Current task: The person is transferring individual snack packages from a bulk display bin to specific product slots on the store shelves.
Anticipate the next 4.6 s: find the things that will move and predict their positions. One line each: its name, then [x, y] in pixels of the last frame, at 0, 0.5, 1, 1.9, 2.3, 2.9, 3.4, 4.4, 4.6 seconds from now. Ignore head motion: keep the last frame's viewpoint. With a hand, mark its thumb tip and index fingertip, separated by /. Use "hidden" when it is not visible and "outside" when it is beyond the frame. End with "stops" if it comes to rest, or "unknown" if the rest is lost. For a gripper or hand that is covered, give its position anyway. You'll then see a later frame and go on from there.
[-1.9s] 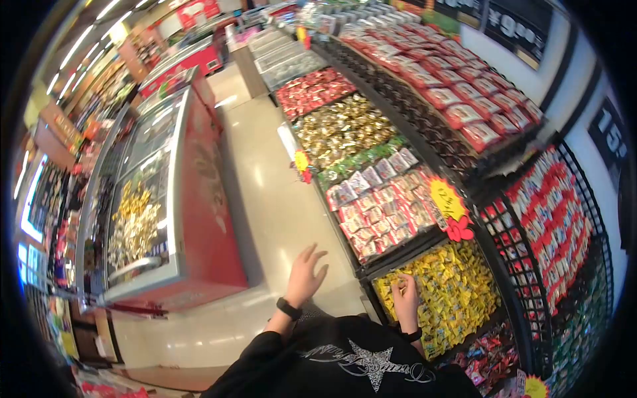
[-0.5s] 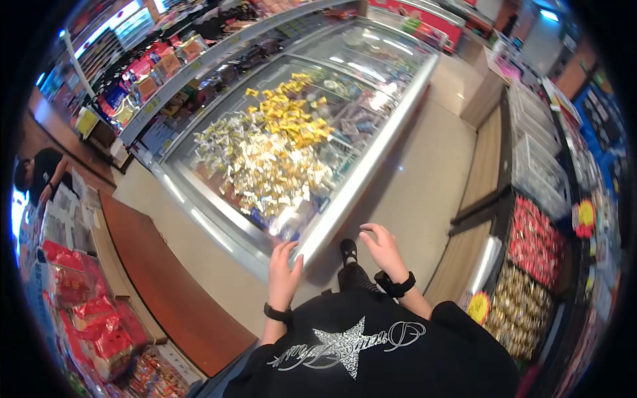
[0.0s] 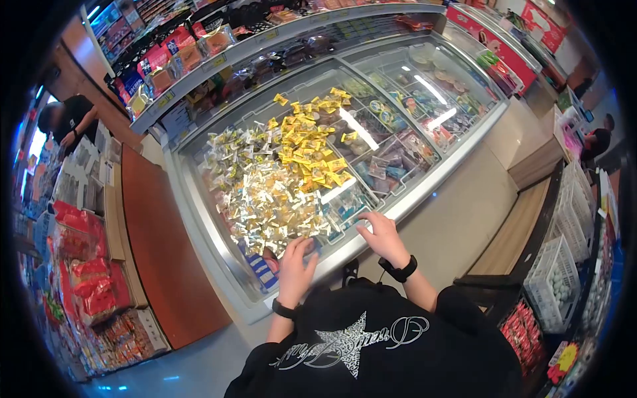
handful of yellow snack packets: hidden [329, 171] [329, 176] [327, 163] [321, 169] [323, 171] [323, 168] [315, 165] [311, 168]
left hand: [316, 256]/[310, 241] [317, 195]/[311, 183] [312, 186]/[309, 177] [326, 165]/[307, 161] [324, 171]/[308, 163] [339, 191]/[336, 178] [333, 183]/[323, 174] [333, 181]/[329, 166] [331, 176]/[327, 164]
right hand: [358, 229]/[361, 219] [350, 196]/[344, 179] [349, 179]/[345, 171] [347, 155]/[349, 143] [348, 144]/[349, 134] [323, 156]/[329, 147] [330, 151]/[330, 141] [314, 155]/[308, 149] [308, 156]/[305, 156]

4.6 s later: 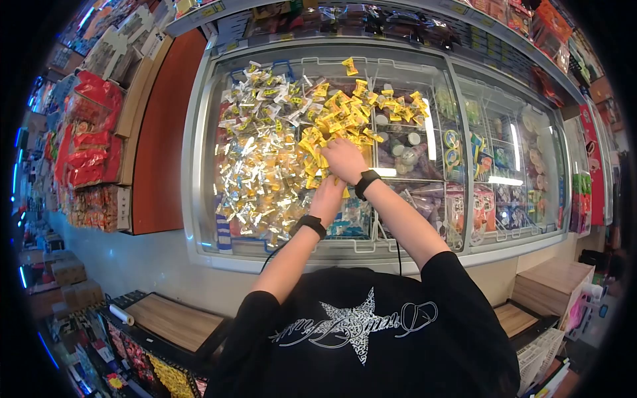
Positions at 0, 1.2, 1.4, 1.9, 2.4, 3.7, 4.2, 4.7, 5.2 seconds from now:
handful of yellow snack packets: [324, 173] [329, 173] [326, 187] [232, 295] [183, 364] [141, 360] [146, 380] hidden hidden
left hand: [339, 195]/[344, 180] [318, 190]/[322, 180] [314, 201]/[306, 190] [234, 303]/[227, 297] [186, 368]/[184, 365] [143, 362]/[144, 362] [148, 380]/[151, 380] outside outside
right hand: [330, 158]/[327, 156] [334, 179]/[340, 167] [330, 192]/[334, 181] [237, 300]/[237, 292] [185, 367]/[184, 360] [139, 360]/[140, 358] [143, 380]/[145, 379] outside outside

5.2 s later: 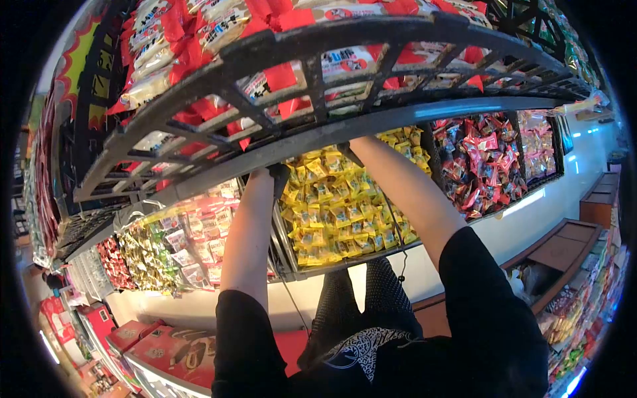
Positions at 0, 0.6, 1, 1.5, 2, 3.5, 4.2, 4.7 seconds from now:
left hand: [277, 124]/[271, 117] [291, 140]/[275, 121] [269, 134]/[263, 123] [259, 133]/[258, 121] [275, 140]/[275, 129] [307, 152]/[308, 131] [268, 130]/[270, 122] [307, 132]/[300, 122]

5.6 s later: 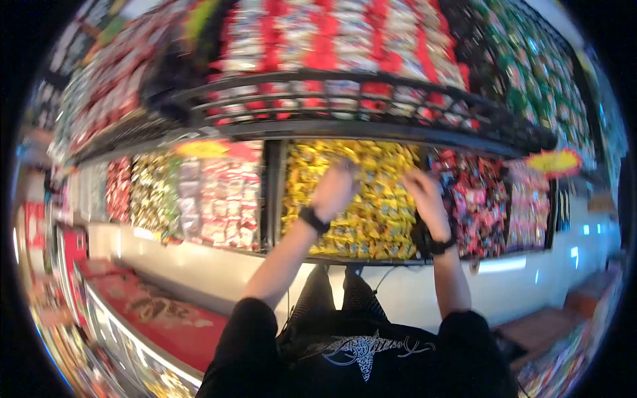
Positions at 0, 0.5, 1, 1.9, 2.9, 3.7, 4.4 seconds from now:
left hand: [358, 180]/[355, 168] [224, 352]/[217, 345] [184, 385]/[179, 382] [152, 381]/[151, 385] [142, 382]/[146, 389] [163, 395]/outside [160, 393]/outside
right hand: [403, 180]/[402, 179] [311, 273]/[319, 279] [184, 347]/[180, 342] [125, 335]/[124, 333] [116, 355]/[116, 355] [151, 391]/[150, 390] outside

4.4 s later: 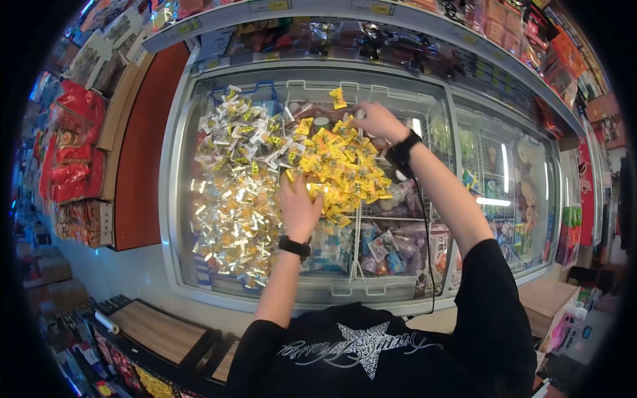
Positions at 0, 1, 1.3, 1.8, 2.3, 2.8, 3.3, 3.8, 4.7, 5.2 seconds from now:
pile of yellow snack packets: [338, 167] [340, 168] [342, 179] [342, 200] [356, 208] [360, 203] stops
left hand: [321, 196]/[301, 175] [334, 198]/[314, 171] [337, 202]/[319, 174] [328, 235]/[304, 210] [346, 244]/[329, 214] [305, 246]/[308, 233] [309, 262]/[302, 254] [340, 267]/[333, 256] [335, 272]/[330, 260] [331, 257]/[326, 243]
right hand: [351, 126]/[355, 109] [315, 125]/[309, 105] [319, 157]/[313, 142] [333, 159]/[333, 136] [360, 208]/[358, 188] [380, 264]/[387, 252] [387, 265]/[388, 260] [381, 256]/[382, 251] [361, 270]/[370, 259] [355, 250]/[368, 242]

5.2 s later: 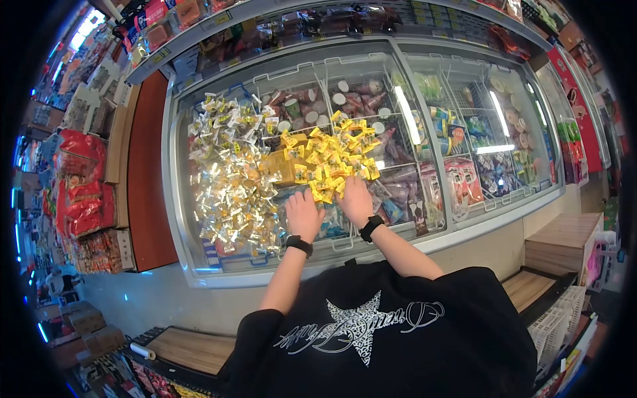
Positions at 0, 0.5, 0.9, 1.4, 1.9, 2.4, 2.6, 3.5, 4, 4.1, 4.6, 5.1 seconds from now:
handful of yellow snack packets: [328, 190] [333, 187] [330, 185] [335, 184] [344, 182] [340, 182] [333, 175] [299, 327] [357, 269] [375, 252] [422, 215] [424, 199]
left hand: [318, 207]/[309, 193] [316, 203]/[311, 196] [307, 204]/[302, 198] [318, 198]/[313, 185] [325, 192]/[325, 184] [326, 188]/[320, 177] [331, 185]/[319, 173] [295, 331]/[290, 327] [354, 274]/[345, 268] [371, 256]/[363, 248] [416, 211]/[409, 204] [405, 191]/[399, 177]
right hand: [339, 196]/[348, 183] [359, 187]/[357, 181] [364, 178]/[361, 171] [367, 182]/[362, 174] [367, 184]/[363, 176] [356, 193]/[361, 176] [341, 191]/[347, 175] [307, 326]/[299, 313] [366, 272]/[364, 259] [383, 256]/[384, 243] [426, 223]/[430, 209] [434, 206]/[433, 190]

